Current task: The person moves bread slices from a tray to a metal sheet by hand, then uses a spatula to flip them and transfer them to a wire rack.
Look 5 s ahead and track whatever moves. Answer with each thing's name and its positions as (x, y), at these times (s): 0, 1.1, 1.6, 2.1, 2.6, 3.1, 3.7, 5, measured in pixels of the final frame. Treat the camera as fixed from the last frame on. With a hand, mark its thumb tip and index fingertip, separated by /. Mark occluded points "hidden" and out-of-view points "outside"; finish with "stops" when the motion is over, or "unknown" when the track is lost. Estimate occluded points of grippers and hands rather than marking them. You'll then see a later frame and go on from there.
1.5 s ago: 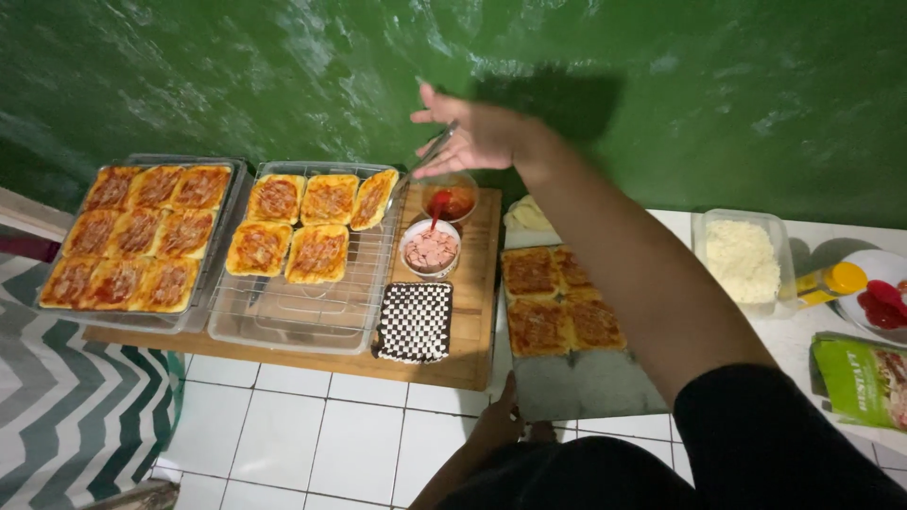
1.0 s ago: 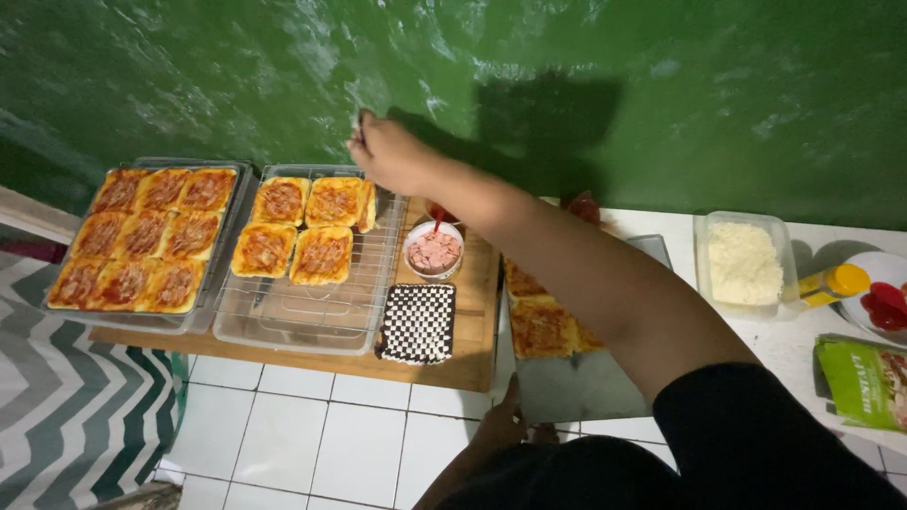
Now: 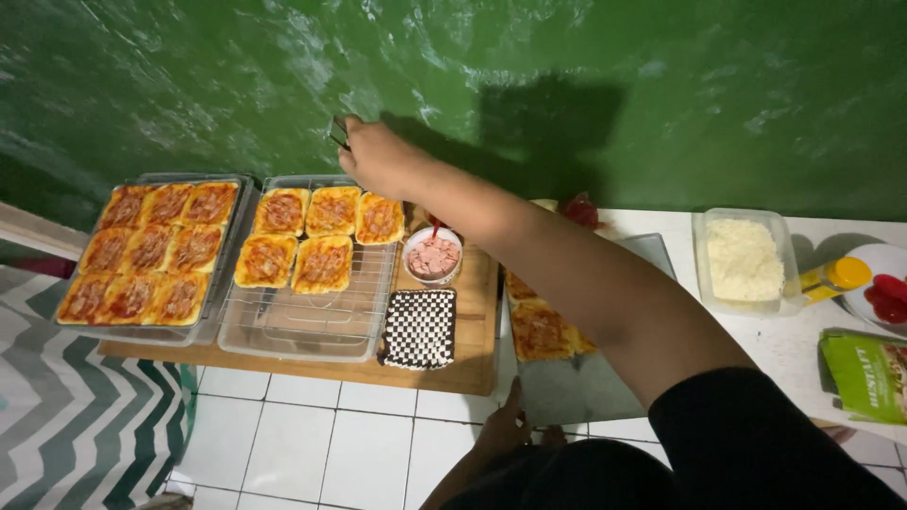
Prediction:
black slotted spatula with metal handle: (354, 156) (677, 195) (795, 374) (754, 445) (687, 460) (670, 361) (630, 350) (587, 331)
right hand: (341, 154)/(352, 139) (798, 197)/(778, 193) outside/(889, 406) (833, 481)/(801, 468) outside/(735, 506) (698, 413)/(676, 390) (671, 399)/(636, 376) (591, 348)/(581, 333)

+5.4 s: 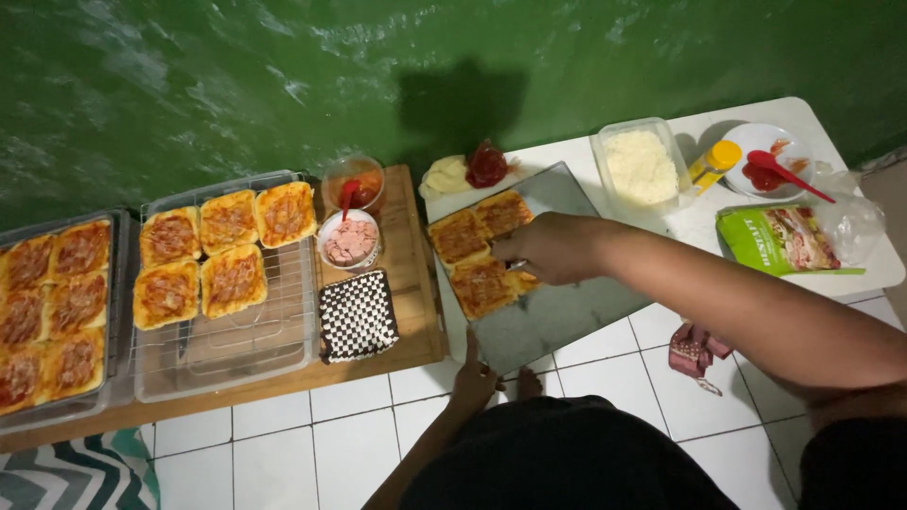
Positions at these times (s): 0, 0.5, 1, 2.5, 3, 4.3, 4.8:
black slotted spatula with metal handle: (510, 258) (525, 250) (524, 247) (564, 228) (564, 232) (522, 258) (533, 241)
right hand: (528, 266)/(512, 271) (556, 267)/(527, 267) (533, 267)/(519, 263) (592, 247)/(560, 237) (603, 253)/(564, 243) (539, 273)/(518, 270) (544, 258)/(533, 246)

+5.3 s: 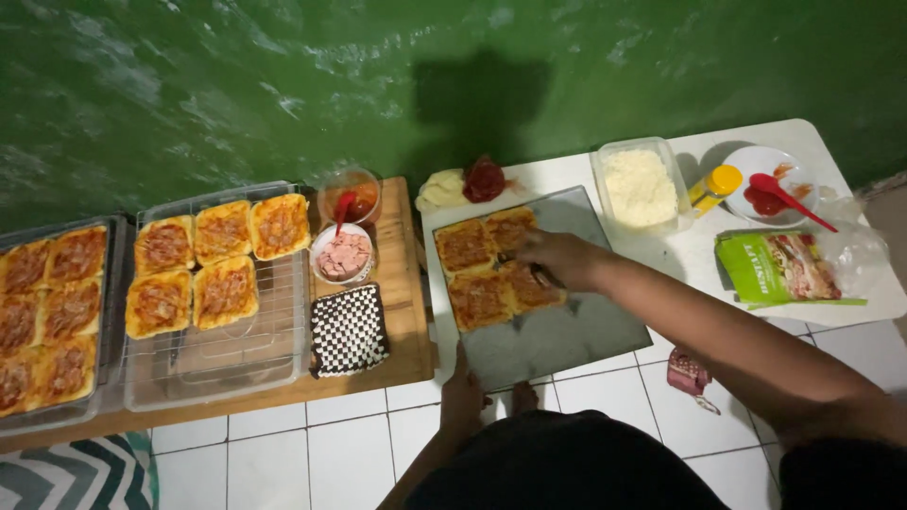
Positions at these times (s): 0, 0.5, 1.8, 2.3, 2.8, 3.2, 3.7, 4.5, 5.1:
black slotted spatula with metal handle: (524, 265) (515, 277) (540, 264) (581, 249) (539, 264) (530, 269) (693, 264) (659, 337) (645, 345)
right hand: (533, 276)/(517, 263) (524, 284)/(502, 268) (548, 269)/(519, 256) (582, 254)/(554, 249) (542, 266)/(514, 256) (536, 271)/(518, 270) (661, 261)/(645, 265) (639, 322)/(632, 320) (629, 333)/(623, 328)

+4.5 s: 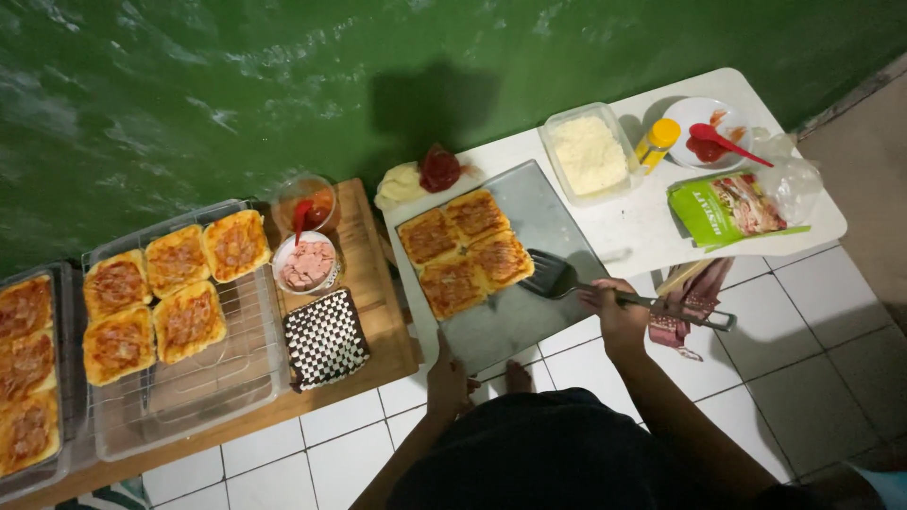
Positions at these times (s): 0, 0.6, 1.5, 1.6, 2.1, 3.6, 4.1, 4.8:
black slotted spatula with metal handle: (624, 296) (612, 305) (563, 297) (565, 297) (589, 276) (473, 258) (447, 271) (473, 245)
right hand: (603, 285)/(597, 284) (596, 296)/(590, 293) (557, 286)/(550, 281) (559, 286)/(551, 282) (586, 270)/(578, 268) (469, 263)/(476, 251) (462, 273)/(454, 255) (473, 253)/(474, 242)

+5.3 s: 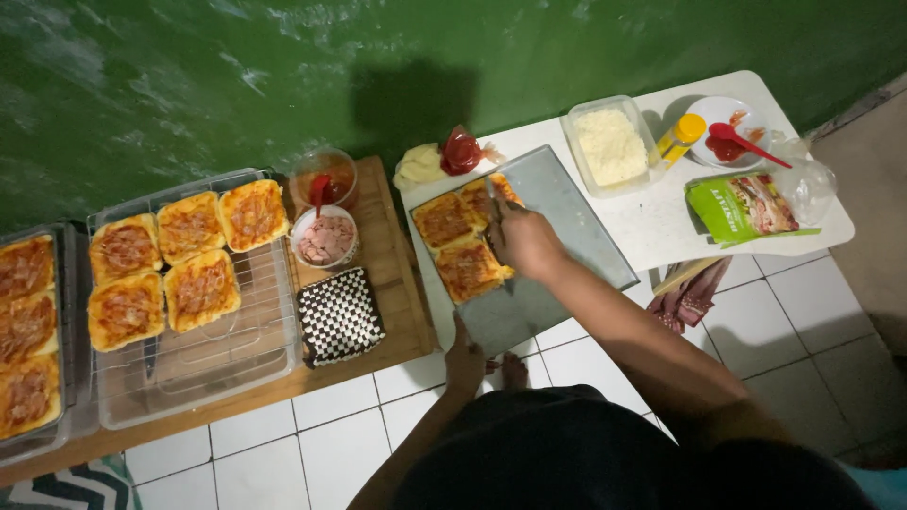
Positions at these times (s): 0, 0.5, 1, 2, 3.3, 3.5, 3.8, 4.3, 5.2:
black slotted spatula with metal handle: (495, 220) (475, 219) (465, 225) (539, 219) (610, 267) (619, 270) (600, 241) (335, 235) (132, 299)
square pizza bread slice: (506, 255) (506, 255) (506, 255) (506, 255) (522, 242) (530, 248) (501, 235) (233, 296) (100, 383)
left hand: (478, 347)/(454, 314) (477, 349)/(454, 314) (475, 348)/(452, 315) (476, 349)/(453, 315) (472, 348)/(450, 317) (471, 352)/(448, 319) (471, 355)/(446, 318) (462, 358)/(440, 322) (491, 379)/(479, 361)
right hand: (494, 225)/(499, 198) (479, 227)/(477, 208) (474, 241)/(467, 219) (539, 209)/(536, 189) (606, 260)/(604, 264) (614, 261)/(615, 263) (594, 233)/(593, 234) (323, 232)/(324, 238) (113, 313)/(129, 321)

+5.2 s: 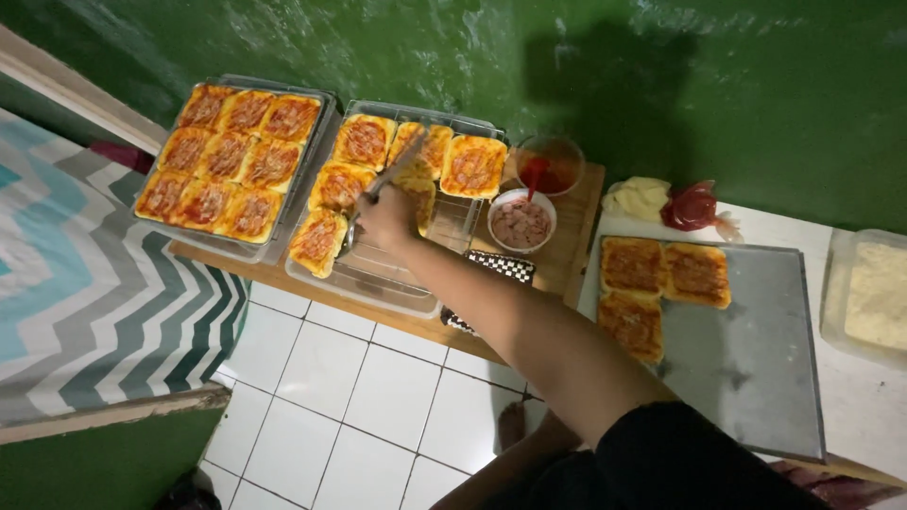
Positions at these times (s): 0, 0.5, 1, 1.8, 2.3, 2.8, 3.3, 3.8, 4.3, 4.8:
black slotted spatula with metal handle: (374, 190) (335, 182) (321, 153) (869, 396) (842, 442) (741, 359) (744, 359) (706, 361) (711, 343) (700, 314)
square pizza bread slice: (319, 241) (314, 242) (349, 246) stops
left hand: (637, 466)/(629, 436) (603, 462)/(597, 428) (636, 459)/(627, 419) (585, 400)/(578, 357) (609, 397)/(605, 352) (604, 401)/(604, 355) (607, 404)/(604, 356) stops
right hand: (358, 194)/(363, 206) (321, 183)/(332, 181) (323, 182)/(331, 172) (869, 388)/(856, 385) (831, 427)/(828, 419) (745, 353)/(715, 330) (738, 355)/(716, 344) (705, 348)/(678, 331) (710, 341)/(689, 331) (694, 320)/(695, 316)

